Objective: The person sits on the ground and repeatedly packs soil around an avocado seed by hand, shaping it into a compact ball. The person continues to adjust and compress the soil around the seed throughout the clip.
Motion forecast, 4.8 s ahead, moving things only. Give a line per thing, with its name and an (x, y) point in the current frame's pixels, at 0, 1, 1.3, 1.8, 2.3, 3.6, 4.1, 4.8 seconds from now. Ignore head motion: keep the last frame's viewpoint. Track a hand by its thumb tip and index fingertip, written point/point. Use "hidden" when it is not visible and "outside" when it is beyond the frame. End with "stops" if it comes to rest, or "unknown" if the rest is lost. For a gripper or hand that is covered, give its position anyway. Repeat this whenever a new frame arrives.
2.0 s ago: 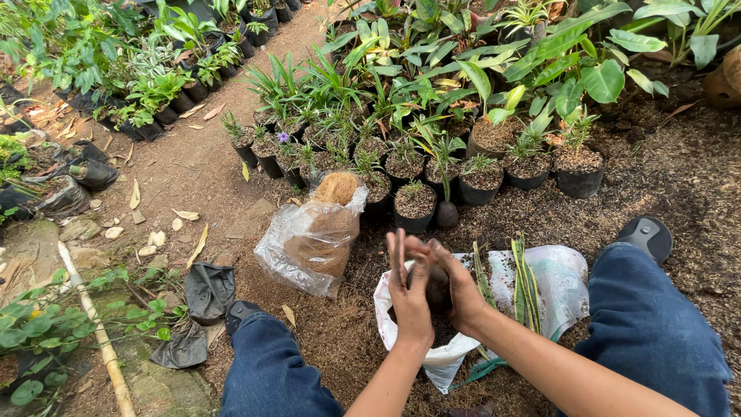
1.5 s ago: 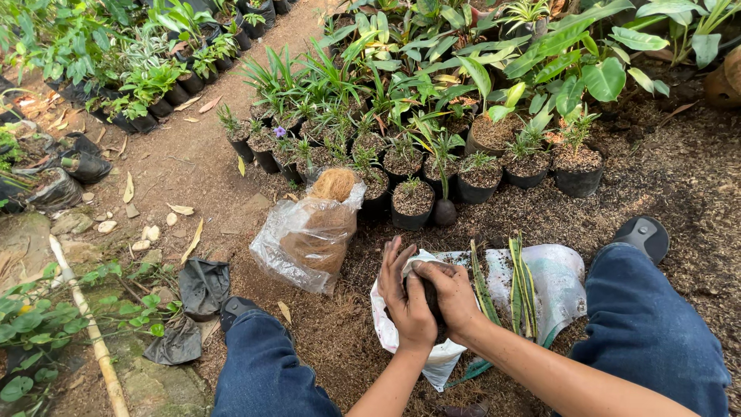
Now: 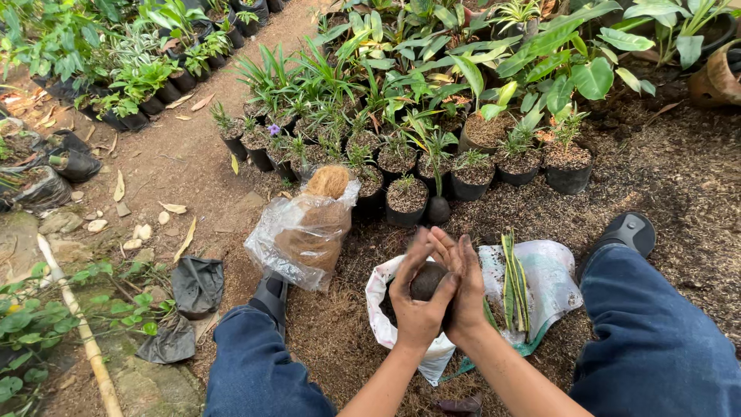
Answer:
dark soil ball: (430, 288) (436, 291) (433, 284) (432, 276) (423, 269) (412, 264) (411, 262) (434, 282)
left hand: (452, 280)/(435, 252) (431, 263)/(409, 232) (441, 266)/(433, 245) (408, 251)/(393, 237) (413, 247)/(402, 221) (406, 246)/(412, 242) (389, 239)/(409, 225) (446, 309)/(449, 257)
right hand: (469, 243)/(435, 235) (441, 256)/(426, 255) (462, 242)/(437, 232) (438, 242)/(419, 255) (436, 226)/(416, 220) (443, 229)/(416, 225) (410, 258)/(417, 219) (437, 300)/(420, 256)

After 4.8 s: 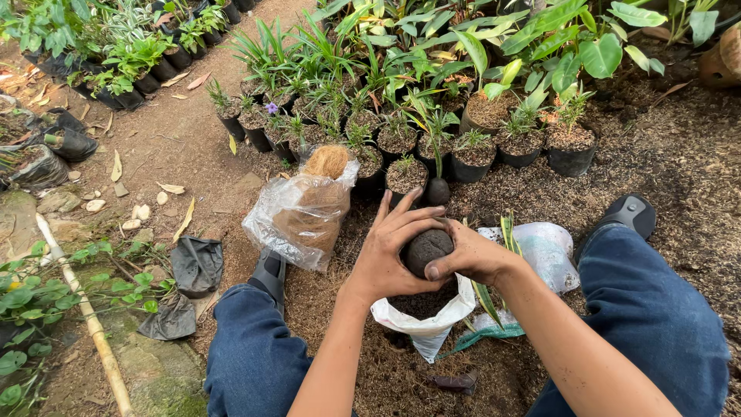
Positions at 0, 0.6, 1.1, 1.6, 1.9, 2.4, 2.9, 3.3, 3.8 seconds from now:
dark soil ball: (428, 254) (427, 266) (427, 262) (427, 255) (428, 261) (434, 279) (417, 262) (401, 255) (408, 272)
left hand: (440, 278)/(444, 228) (444, 287)/(445, 242) (443, 284)/(444, 236) (438, 251)/(398, 181) (433, 257)/(442, 209) (442, 246)/(451, 244) (377, 219)/(434, 222) (352, 221)/(412, 204) (380, 227)/(430, 216)
right hand: (431, 271)/(415, 229) (417, 276)/(407, 243) (415, 271)/(404, 245) (422, 230)/(401, 213) (426, 228)/(409, 198) (414, 241)/(400, 252) (437, 207)/(410, 213) (395, 285)/(400, 206) (390, 286)/(380, 259)

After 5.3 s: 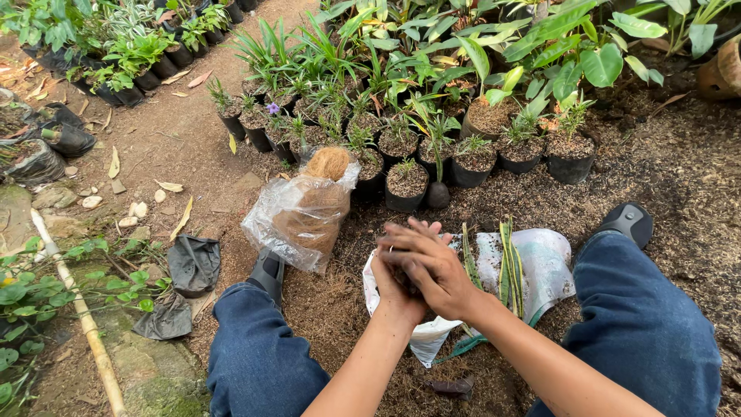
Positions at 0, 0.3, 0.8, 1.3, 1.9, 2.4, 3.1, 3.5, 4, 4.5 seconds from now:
dark soil ball: (408, 278) (409, 272) (411, 268) (405, 272) (410, 272) (408, 271) (404, 263) (414, 258) (425, 256) (418, 259)
left hand: (383, 236)/(423, 221) (387, 233)/(420, 224) (390, 231)/(416, 219) (391, 232)/(410, 219) (396, 232)/(421, 229) (398, 234)/(417, 224) (384, 239)/(399, 220) (375, 231)/(407, 216) (388, 232)/(388, 216) (406, 232)/(403, 208)
right hand: (402, 265)/(382, 250) (406, 251)/(391, 227) (403, 243)/(395, 218) (400, 249)/(398, 224) (405, 239)/(399, 218) (410, 240)/(406, 217) (404, 244)/(392, 242) (419, 230)/(412, 212) (434, 226)/(413, 228) (426, 232)/(409, 224)

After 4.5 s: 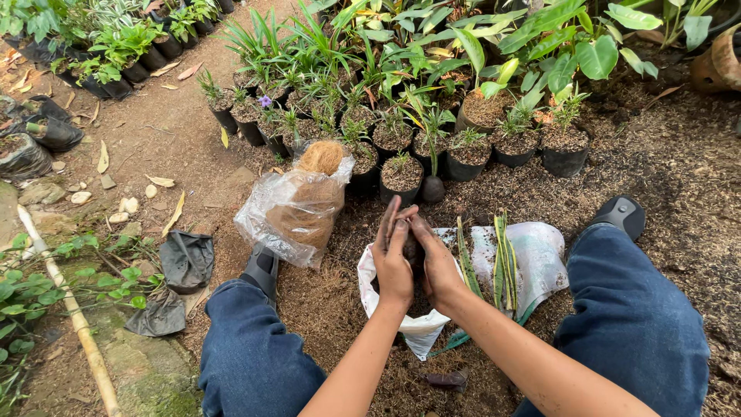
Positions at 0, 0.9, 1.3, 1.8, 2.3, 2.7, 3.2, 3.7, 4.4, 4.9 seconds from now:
dark soil ball: (412, 251) (403, 249) (405, 251) (408, 247) (422, 243) (422, 249) (417, 252) (416, 253) (406, 235) (405, 239)
left hand: (400, 224)/(398, 201) (380, 226)/(391, 204) (387, 226)/(395, 202) (387, 229)/(386, 197) (399, 214)/(404, 194) (412, 217)/(409, 199) (408, 225)/(412, 210) (422, 232)/(415, 209) (388, 209)/(398, 193) (396, 213)/(402, 203)
right hand: (421, 225)/(403, 216) (400, 231)/(402, 212) (401, 231)/(400, 225) (432, 209)/(421, 197) (436, 213)/(426, 210) (427, 217)/(419, 215) (422, 219)/(425, 203) (434, 215)/(441, 194) (414, 218)/(420, 251) (410, 219)/(417, 253)

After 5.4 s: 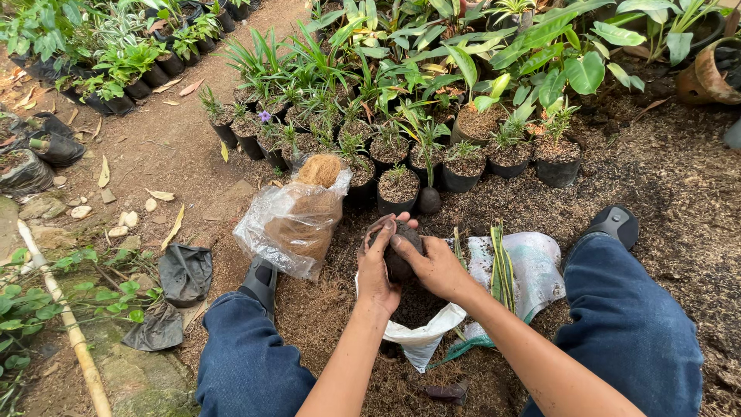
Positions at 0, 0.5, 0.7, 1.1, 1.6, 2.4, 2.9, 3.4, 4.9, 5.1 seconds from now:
dark soil ball: (399, 253) (399, 254) (398, 253) (403, 252) (409, 252) (441, 264) (430, 297) (427, 296) (416, 275) (414, 278)
left hand: (389, 225)/(394, 218) (388, 232)/(386, 220) (386, 228)/(383, 215) (373, 229)/(383, 215) (392, 223)/(404, 214) (431, 246)/(423, 229) (416, 280)/(409, 257) (408, 268)/(408, 254) (397, 246)/(404, 241) (408, 250)/(408, 244)
right hand: (396, 242)/(399, 259) (397, 247)/(397, 256) (398, 243)/(403, 255) (402, 230)/(402, 235) (415, 226)/(411, 228) (458, 229)/(445, 228) (452, 268)/(439, 257) (437, 262)/(431, 251) (423, 247)/(415, 247) (425, 244)/(414, 247)

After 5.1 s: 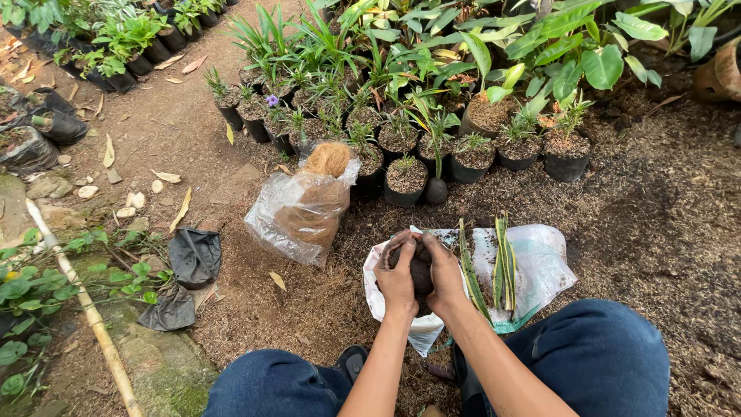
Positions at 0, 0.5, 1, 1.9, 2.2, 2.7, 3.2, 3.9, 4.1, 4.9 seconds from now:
left hand: (410, 242)/(410, 235) (414, 244)/(409, 236) (419, 247)/(412, 237) (391, 238)/(392, 225) (398, 242)/(393, 221) (403, 236)/(409, 228) (423, 245)/(415, 233) (417, 248)/(412, 232) (410, 240)/(411, 238) (399, 241)/(414, 228)
right hand: (427, 236)/(417, 238) (427, 239)/(414, 231) (443, 233)/(428, 220) (427, 233)/(411, 236) (427, 236)/(417, 237) (428, 237)/(418, 235) (445, 233)/(430, 221) (446, 232)/(431, 221) (435, 233)/(420, 225) (435, 235)/(420, 236)

